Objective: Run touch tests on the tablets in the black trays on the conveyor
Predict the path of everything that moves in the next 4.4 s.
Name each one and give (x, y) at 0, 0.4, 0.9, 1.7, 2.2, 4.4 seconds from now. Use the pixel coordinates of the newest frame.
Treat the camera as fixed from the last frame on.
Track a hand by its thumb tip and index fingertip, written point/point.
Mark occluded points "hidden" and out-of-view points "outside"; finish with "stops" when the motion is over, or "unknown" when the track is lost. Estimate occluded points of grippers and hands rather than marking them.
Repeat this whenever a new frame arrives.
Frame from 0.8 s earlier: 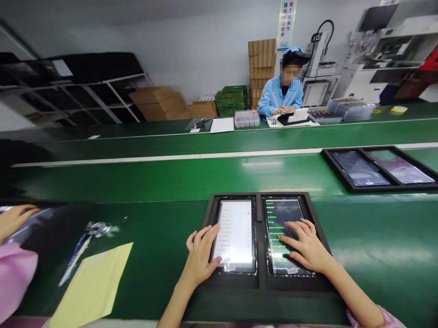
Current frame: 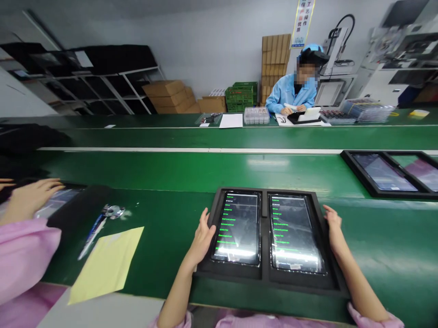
left hand: (212, 226)/(205, 210) (227, 255)/(224, 230) (233, 230)/(238, 223) (253, 215)/(246, 216) (245, 205)/(245, 208) (245, 198)/(251, 199)
right hand: (329, 217)/(320, 205) (313, 230)/(315, 212) (289, 241)/(284, 228) (295, 213)/(292, 209) (310, 204)/(300, 206) (297, 196)/(301, 192)

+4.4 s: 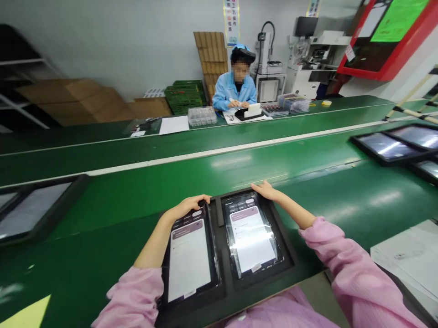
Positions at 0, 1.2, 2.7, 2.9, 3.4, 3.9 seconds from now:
left hand: (199, 207)/(208, 205) (188, 261)/(192, 254) (212, 215)/(211, 199) (213, 214)/(211, 199) (213, 214)/(211, 198) (169, 231)/(175, 211)
right hand: (251, 189)/(254, 184) (263, 228)/(256, 224) (276, 217)/(267, 207) (274, 212)/(267, 205) (274, 210)/(265, 203) (238, 245)/(228, 232)

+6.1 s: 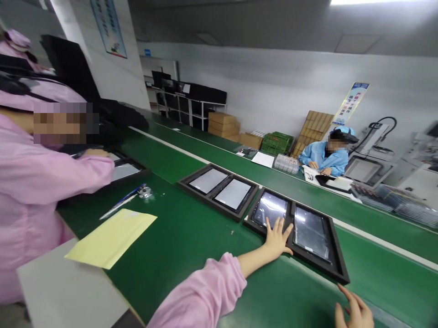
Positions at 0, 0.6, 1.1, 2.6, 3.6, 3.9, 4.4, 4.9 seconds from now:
black foam tray with two tablets: (291, 228) (359, 244) stops
black foam tray with two tablets: (220, 189) (230, 188) (242, 201) (280, 299) (267, 301) stops
left hand: (297, 253)/(294, 225) (248, 224)/(246, 219) (255, 226)/(246, 225) (207, 271)/(216, 241) (215, 282)/(222, 264) (220, 293)/(229, 264) (223, 298)/(232, 261) (255, 248)/(261, 249)
right hand: (338, 300)/(339, 286) (324, 294)/(322, 283) (305, 288)/(300, 279) outside outside/(307, 320) outside/(293, 307) outside/(313, 306) (339, 292)/(330, 279)

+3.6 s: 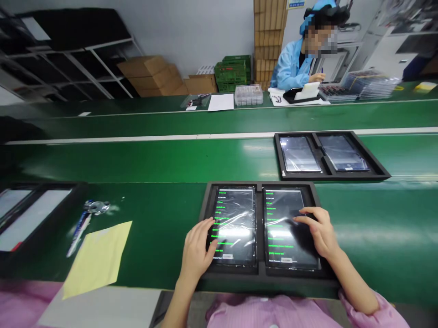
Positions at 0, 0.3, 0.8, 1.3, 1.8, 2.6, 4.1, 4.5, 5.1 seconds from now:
left hand: (214, 239)/(215, 223) (224, 242)/(221, 220) (228, 242)/(223, 217) (240, 195)/(247, 193) (239, 206)/(241, 184) (248, 201)/(242, 206) (246, 186)/(245, 188) (239, 187)/(242, 186) (241, 188)/(245, 188)
right hand: (313, 227)/(295, 221) (292, 229)/(283, 217) (307, 223)/(297, 210) (314, 192)/(307, 187) (311, 189)/(304, 185) (293, 194)/(288, 191) (292, 187)/(298, 187) unknown

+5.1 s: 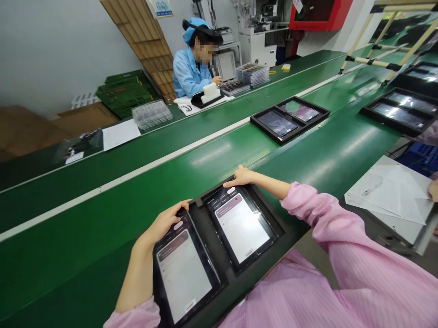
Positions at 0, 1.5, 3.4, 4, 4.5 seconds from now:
left hand: (178, 218)/(186, 213) (197, 251)/(197, 209) unknown
right hand: (222, 187)/(236, 182) (245, 209)/(243, 216) (252, 195)/(246, 194) (257, 196)/(248, 192) (258, 194)/(247, 190)

